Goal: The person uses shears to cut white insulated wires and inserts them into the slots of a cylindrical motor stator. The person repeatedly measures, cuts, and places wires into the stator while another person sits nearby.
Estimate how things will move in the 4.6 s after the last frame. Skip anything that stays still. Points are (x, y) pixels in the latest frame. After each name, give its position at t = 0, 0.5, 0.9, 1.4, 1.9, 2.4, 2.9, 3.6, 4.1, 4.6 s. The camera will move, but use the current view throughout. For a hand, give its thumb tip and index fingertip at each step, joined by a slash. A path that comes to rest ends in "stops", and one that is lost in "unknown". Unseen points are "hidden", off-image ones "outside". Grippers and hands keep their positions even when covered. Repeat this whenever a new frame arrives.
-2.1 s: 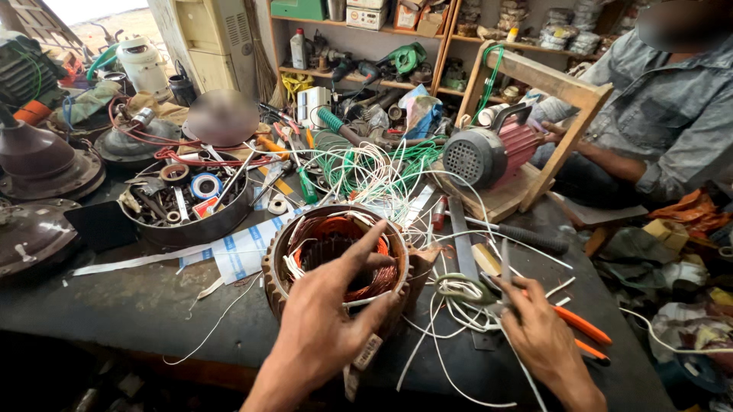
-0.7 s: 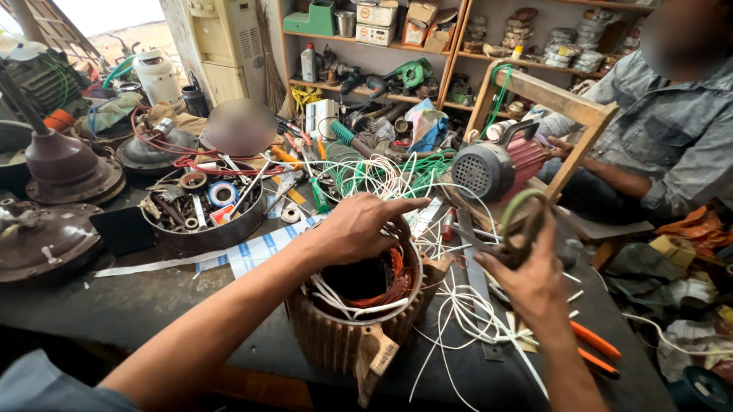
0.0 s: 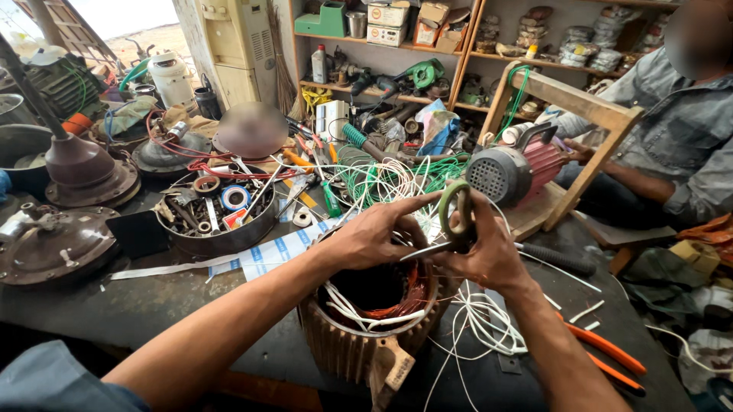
green-handled metal shears: (454, 229) (456, 228) (453, 232) (465, 224) (497, 236) (444, 231) (505, 226) (460, 279) (483, 232) (442, 269)
left hand: (417, 258)/(442, 187) (417, 258)/(424, 242) (419, 248)/(408, 247) (417, 254)/(410, 245) (417, 249)/(407, 245) (416, 250)/(409, 244) (420, 239)/(401, 253) (422, 242)/(401, 246) stops
right hand: (428, 262)/(454, 188) (430, 259)/(460, 184) (432, 265)/(455, 189) (440, 254)/(468, 180) (459, 263)/(489, 184) (441, 265)/(441, 197) (557, 206)/(513, 181) (443, 248)/(429, 233) (484, 203)/(474, 186) (433, 241)/(420, 232)

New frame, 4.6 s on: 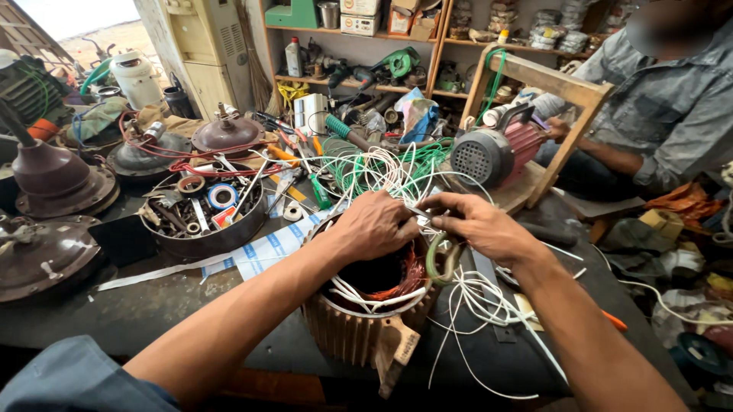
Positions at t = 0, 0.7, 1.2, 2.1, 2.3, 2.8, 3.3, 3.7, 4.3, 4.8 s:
green-handled metal shears: (442, 248) (446, 253) (461, 258) (446, 251) (454, 241) (483, 212) (487, 196) (445, 207) (455, 205) (517, 192)
left hand: (416, 223)/(397, 229) (417, 225)/(397, 232) (419, 225)/(401, 231) (418, 227)/(399, 232) (419, 225)/(397, 234) (420, 229)/(425, 214) (417, 226)/(430, 219) (406, 229)/(431, 219) (409, 228)/(427, 223) (408, 230)/(424, 223)
right hand: (432, 222)/(418, 214) (429, 224)/(417, 217) (441, 230)/(422, 214) (433, 229)/(418, 221) (452, 213)/(438, 200) (502, 215)/(465, 190) (457, 219)/(473, 163) (430, 224)/(435, 173) (437, 232)/(447, 174) (479, 231)/(493, 190)

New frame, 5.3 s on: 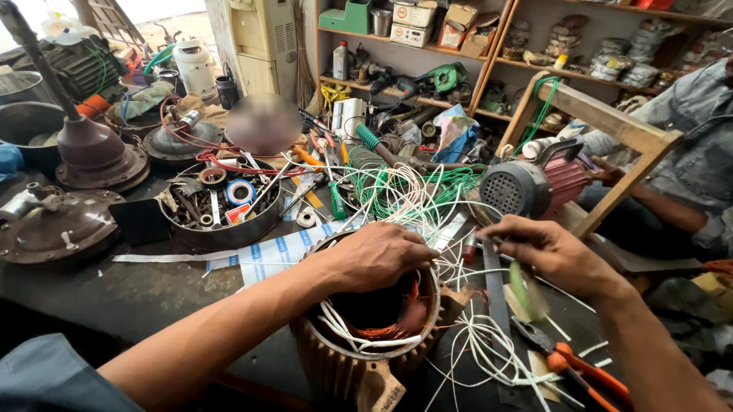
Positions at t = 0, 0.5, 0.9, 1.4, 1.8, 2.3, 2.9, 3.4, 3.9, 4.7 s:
green-handled metal shears: (521, 279) (513, 232) (513, 233) (526, 266) (493, 317) (519, 298) (459, 339) (489, 300) (461, 330) (514, 290)
left hand: (419, 263)/(437, 254) (423, 266)/(426, 263) (423, 264)/(418, 264) (425, 266)/(431, 261) (424, 268)/(418, 264) (421, 265)/(423, 262) (421, 268)/(413, 265) (409, 266)/(407, 268) (410, 269)/(408, 269) (408, 266)/(420, 268)
right hand: (500, 250)/(477, 238) (475, 265)/(439, 257) (464, 265)/(435, 256) (524, 220)/(512, 201) (457, 281)/(438, 251) (521, 245)/(514, 219) (440, 280)/(429, 259) (500, 251)/(502, 232) (441, 277)/(432, 261) (508, 330)/(485, 254)

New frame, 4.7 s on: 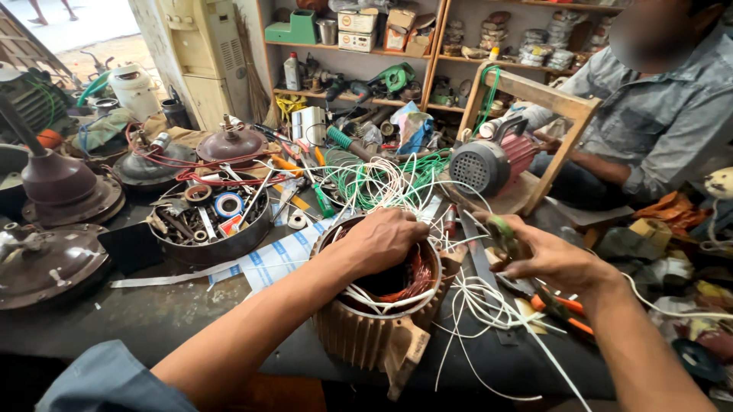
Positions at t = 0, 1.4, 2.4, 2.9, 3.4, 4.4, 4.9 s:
green-handled metal shears: (502, 240) (501, 199) (544, 252) outside outside (498, 325) (518, 259)
left hand: (411, 238)/(420, 239) (409, 235)/(421, 231) (427, 235)/(418, 236) (413, 223)/(419, 212) (399, 222)/(400, 182) (407, 236)/(408, 178) (411, 224)/(411, 177)
right hand: (503, 272)/(473, 217) (480, 229)/(483, 174) (517, 277)/(543, 235) (527, 411)/(524, 343) outside/(523, 364) (547, 350)/(530, 330) (516, 226)/(497, 212)

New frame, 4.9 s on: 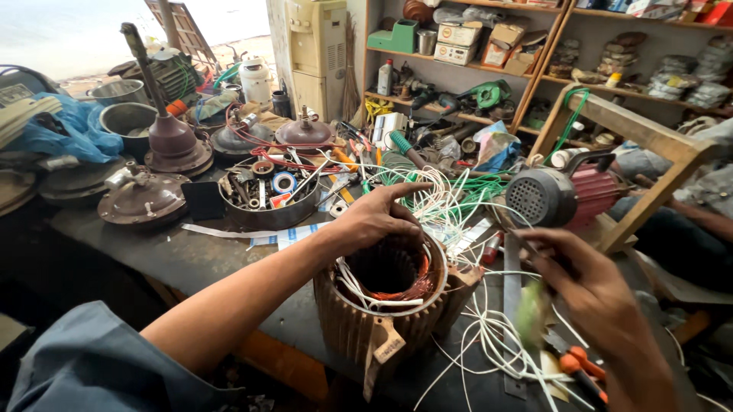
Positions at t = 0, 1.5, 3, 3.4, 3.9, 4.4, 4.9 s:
green-handled metal shears: (531, 300) (483, 244) (492, 221) (470, 257) (515, 246) (516, 295) (493, 227)
left hand: (418, 232)/(433, 186) (413, 229)/(419, 175) (411, 231)/(415, 174) (411, 232)/(415, 173) (413, 231)/(423, 178) (416, 243)/(440, 172) (422, 247)/(442, 173)
right hand: (537, 262)/(521, 242) (455, 223)/(438, 209) (478, 182)/(465, 166) (429, 229)/(417, 217) (500, 209)/(493, 194) (505, 308)/(479, 244) (462, 245)/(509, 191)

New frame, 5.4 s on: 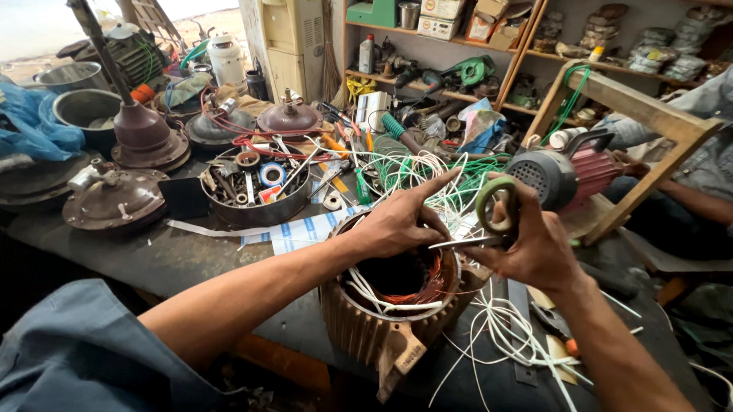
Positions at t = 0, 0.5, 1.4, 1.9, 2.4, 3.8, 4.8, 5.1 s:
green-handled metal shears: (490, 224) (475, 226) (486, 235) (555, 214) (514, 279) (482, 258) (507, 309) (510, 307)
left hand: (439, 240)/(457, 163) (436, 242)/(453, 163) (438, 241)/(452, 161) (446, 239)/(458, 167) (445, 228)/(449, 165) (436, 227)/(437, 162) (427, 214)/(443, 162) (427, 207)/(438, 155)
right hand: (466, 255)/(498, 180) (460, 253)/(472, 183) (490, 261)/(476, 209) (607, 184)/(540, 184) (501, 249)/(482, 229) (460, 229)/(445, 217) (496, 281)/(494, 271) (497, 281)/(494, 273)

